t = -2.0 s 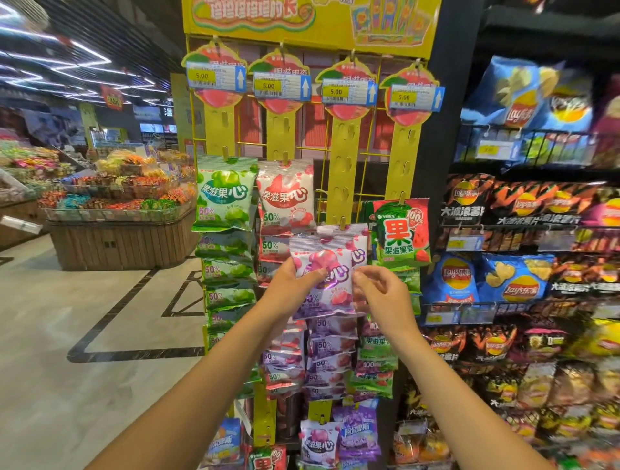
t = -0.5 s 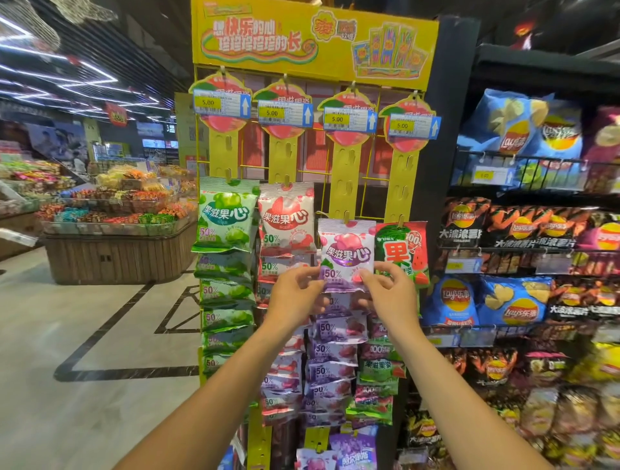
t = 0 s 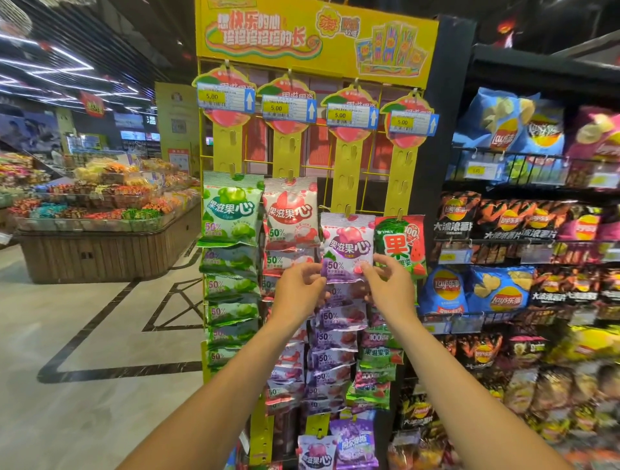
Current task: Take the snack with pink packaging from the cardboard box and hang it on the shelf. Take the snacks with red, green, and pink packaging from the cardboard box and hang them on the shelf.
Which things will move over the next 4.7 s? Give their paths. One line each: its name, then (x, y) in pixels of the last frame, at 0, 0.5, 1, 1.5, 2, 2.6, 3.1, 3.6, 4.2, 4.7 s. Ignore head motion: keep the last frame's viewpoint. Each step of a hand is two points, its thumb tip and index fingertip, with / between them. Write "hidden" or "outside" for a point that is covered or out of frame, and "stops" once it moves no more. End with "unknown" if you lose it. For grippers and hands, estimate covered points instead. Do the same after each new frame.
left hand: (321, 278)/(323, 269) (341, 307)/(340, 282) (482, 401)/(478, 358) outside outside outside outside outside outside outside
right hand: (365, 261)/(372, 254) (374, 287)/(383, 270) (529, 400)/(534, 369) outside outside outside outside outside outside outside

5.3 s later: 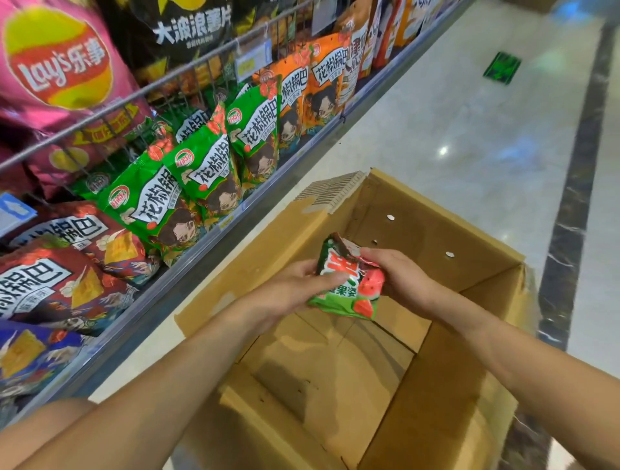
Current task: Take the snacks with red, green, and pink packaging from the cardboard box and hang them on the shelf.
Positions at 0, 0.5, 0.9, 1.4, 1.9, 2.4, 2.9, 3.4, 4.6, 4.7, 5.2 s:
red and green watermelon gummy bag: (349, 279) (273, 239) (258, 239) (266, 236) hidden hidden hidden hidden hidden hidden hidden
pink and white lychee gummy bag: (349, 261) (349, 261) (350, 259) (366, 270) outside hidden hidden hidden hidden hidden hidden
left hand: (348, 275)/(342, 274) (277, 247)/(278, 247) (261, 247)/(263, 245) (268, 247)/(271, 244) unknown
right hand: (359, 251)/(346, 270) (349, 292)/(348, 288) (355, 295)/(355, 279) (378, 257)/(378, 246) unknown

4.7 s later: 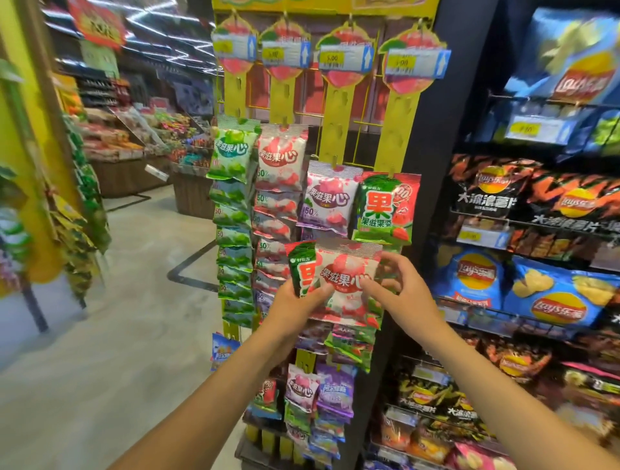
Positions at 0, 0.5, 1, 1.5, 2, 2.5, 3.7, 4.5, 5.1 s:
red and green watermelon gummy bag: (303, 267) (296, 236) (274, 213) (283, 231) (281, 239) (295, 233) (396, 164) (390, 180) (387, 179)
pink and white lychee gummy bag: (345, 281) (335, 247) (309, 222) (328, 156) (332, 166) stops
left hand: (333, 286)/(330, 283) (320, 248)/(319, 248) (290, 217)/(296, 225) (280, 230)/(286, 231) (277, 245)/(282, 241) (290, 240)/(294, 234) (387, 167)/(395, 165) (360, 204)/(363, 198) (353, 204)/(353, 196)
right hand: (360, 279)/(375, 254) (346, 257)/(349, 248) (318, 227)/(323, 218) (335, 159)/(336, 160) (338, 169)/(342, 171) (340, 176)/(347, 173) (411, 165)/(425, 160) (398, 194)/(411, 188) (396, 194)/(408, 190)

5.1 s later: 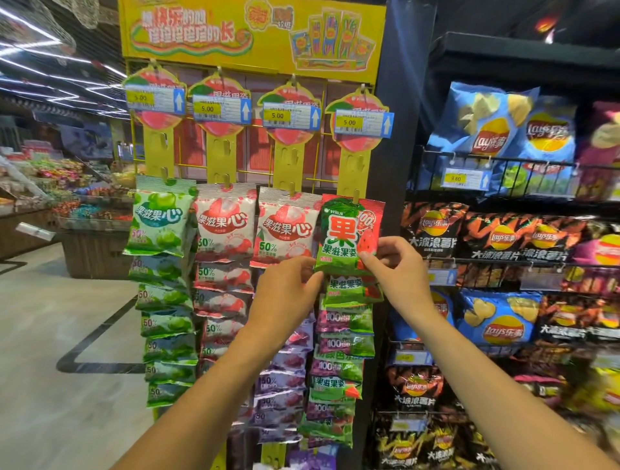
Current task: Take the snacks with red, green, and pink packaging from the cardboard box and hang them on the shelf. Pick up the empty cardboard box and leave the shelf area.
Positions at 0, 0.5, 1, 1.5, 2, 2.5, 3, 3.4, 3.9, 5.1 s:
left hand: (320, 268)/(317, 258) (337, 313)/(334, 287) (433, 391)/(428, 349) outside outside outside outside outside outside outside
right hand: (363, 251)/(373, 246) (378, 283)/(388, 266) (503, 391)/(512, 360) outside outside outside outside outside outside outside

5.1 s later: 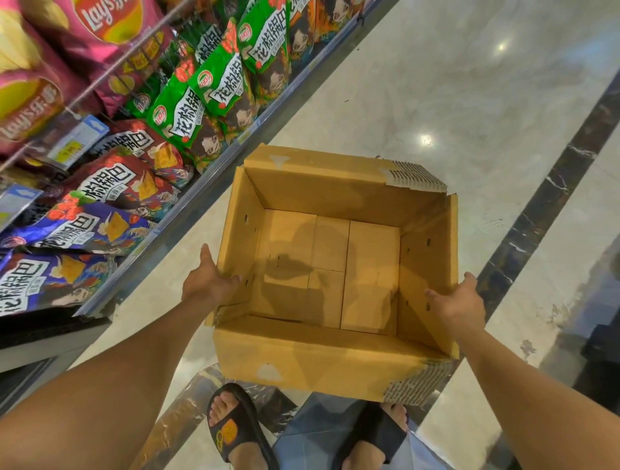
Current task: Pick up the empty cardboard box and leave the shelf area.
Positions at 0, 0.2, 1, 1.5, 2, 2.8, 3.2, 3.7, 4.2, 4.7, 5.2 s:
open cardboard box with torn flap: (337, 271) (336, 288) hidden hidden hidden hidden hidden hidden hidden hidden hidden
left hand: (241, 275)/(202, 245) (225, 264)/(198, 225) unknown
right hand: (428, 287)/(465, 277) (451, 282)/(476, 262) unknown

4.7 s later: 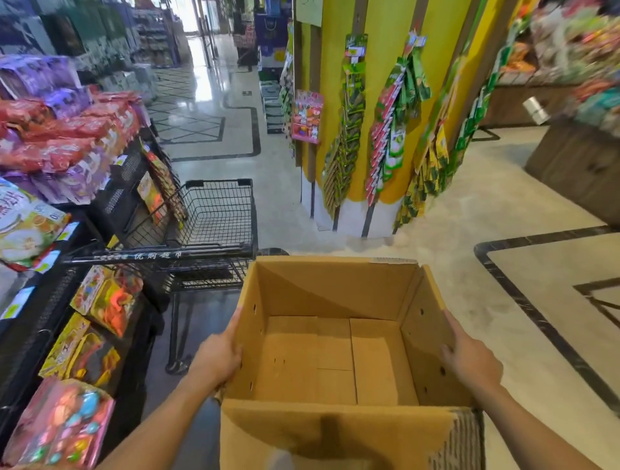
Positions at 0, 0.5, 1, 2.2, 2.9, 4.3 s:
open cardboard box with torn flap: (344, 360) (387, 310) (398, 245) (516, 198) (550, 171) (505, 220)
left hand: (240, 343)/(236, 300) (299, 285)/(299, 249) (328, 225)/(329, 197) (457, 176)/(463, 156) (500, 154)/(508, 137) (475, 206)/(475, 198)
right hand: (441, 341)/(451, 306) (477, 303)/(492, 274) (473, 244)/(488, 222) (586, 208)/(609, 193) (615, 180)/outside (540, 235)/(548, 228)

